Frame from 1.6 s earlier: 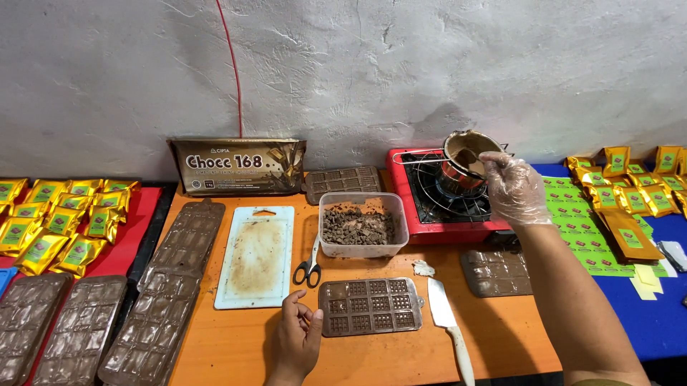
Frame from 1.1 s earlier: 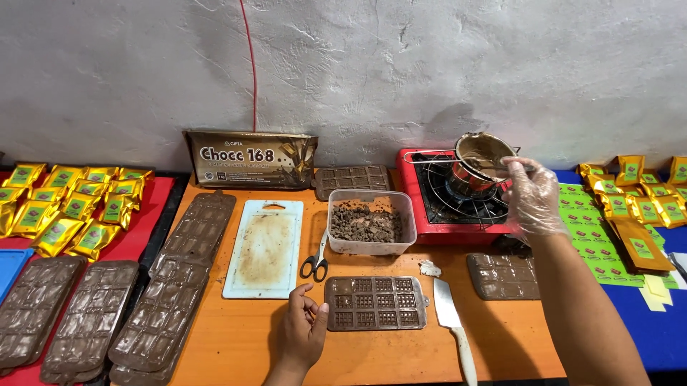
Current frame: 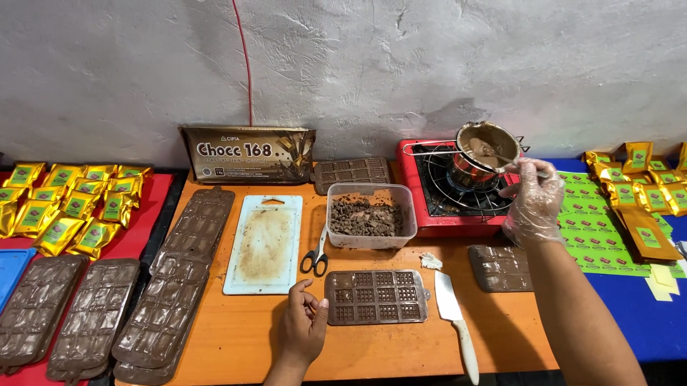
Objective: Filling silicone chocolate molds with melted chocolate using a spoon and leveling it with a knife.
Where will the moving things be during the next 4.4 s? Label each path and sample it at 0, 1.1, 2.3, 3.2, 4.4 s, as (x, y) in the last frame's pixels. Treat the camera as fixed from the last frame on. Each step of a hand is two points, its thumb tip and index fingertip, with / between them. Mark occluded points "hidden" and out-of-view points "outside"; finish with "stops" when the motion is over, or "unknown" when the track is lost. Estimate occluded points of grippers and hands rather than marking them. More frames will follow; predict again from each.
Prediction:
chocolate-coated metal spoon: (502, 159) (507, 153) (523, 163) (376, 304) (372, 294)
right hand: (524, 161)/(519, 163) (549, 169)/(543, 168) (563, 187)/(558, 187) (413, 320)/(406, 321) (397, 309)/(389, 310)

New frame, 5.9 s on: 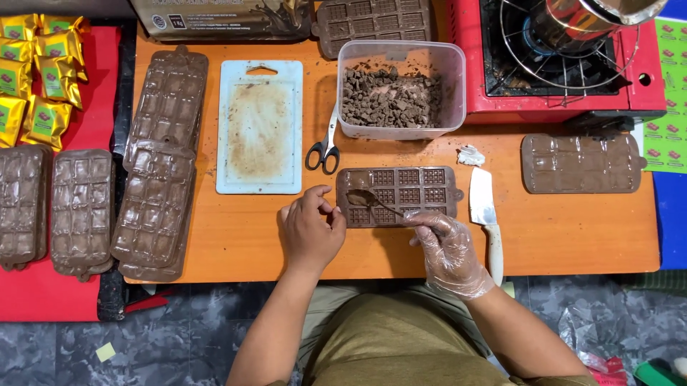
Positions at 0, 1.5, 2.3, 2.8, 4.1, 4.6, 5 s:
chocolate-coated metal spoon: (385, 208) (415, 203) (434, 202) (441, 203) (447, 201) (453, 201) (563, 121)
right hand: (420, 223)/(409, 223) (446, 225)/(433, 217) (464, 222)/(450, 215) (471, 224)/(458, 215) (483, 215)/(470, 209) (501, 204)/(489, 204) (662, 136)/(632, 136)

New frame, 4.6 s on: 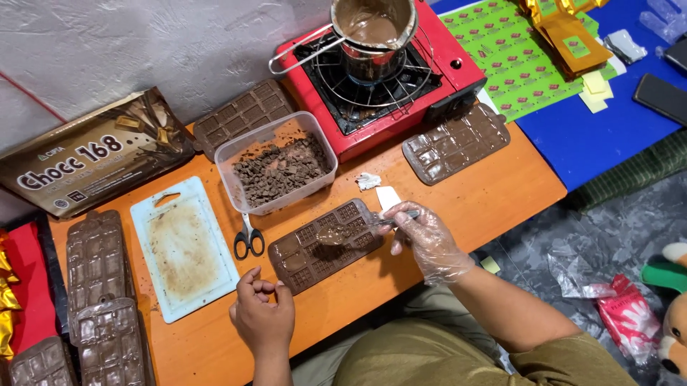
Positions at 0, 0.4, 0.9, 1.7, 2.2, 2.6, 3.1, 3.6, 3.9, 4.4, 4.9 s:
chocolate-coated metal spoon: (359, 231) (384, 139) outside (390, 2) outside (375, 11) (393, 8) (392, 27) (397, 15) (366, 157) (319, 239)
right hand: (395, 214)/(388, 218) (449, 120)/(433, 128) outside outside outside (395, 2)/(386, 4) outside (426, 9)/(421, 17) (446, 1)/(439, 10) (430, 147)/(425, 152) (352, 241)/(340, 240)

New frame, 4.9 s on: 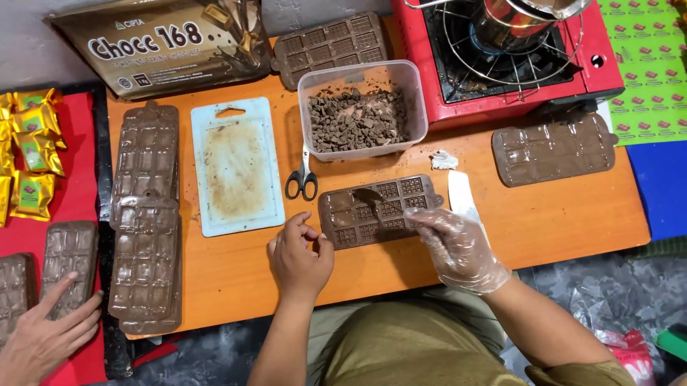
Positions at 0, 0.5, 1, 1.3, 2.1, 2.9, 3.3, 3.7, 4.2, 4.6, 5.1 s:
chocolate-coated metal spoon: (386, 207) (389, 205) (389, 208) (390, 211) (395, 213) (400, 213) (401, 214) (407, 216) (413, 216) stops
right hand: (422, 221)/(409, 216) (421, 222)/(411, 217) (424, 233)/(408, 220) (426, 232)/(408, 223) (427, 237)/(413, 226) (427, 241)/(418, 229) (430, 242)/(419, 231) (432, 242)/(425, 231) (438, 242)/(430, 231) stops

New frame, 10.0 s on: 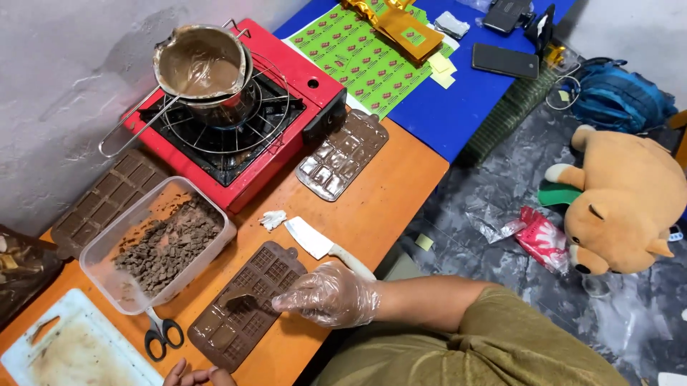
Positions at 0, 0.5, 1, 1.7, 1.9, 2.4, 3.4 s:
chocolate-coated metal spoon: (259, 303) (264, 299) (264, 295) (262, 294) (261, 294) (265, 291) (271, 285)
right hand: (293, 306)/(275, 303) (296, 303)/(279, 300) (296, 297)/(280, 297) (293, 299)/(277, 293) (292, 299)/(277, 292) (296, 296)/(282, 289) (300, 290)/(288, 284)

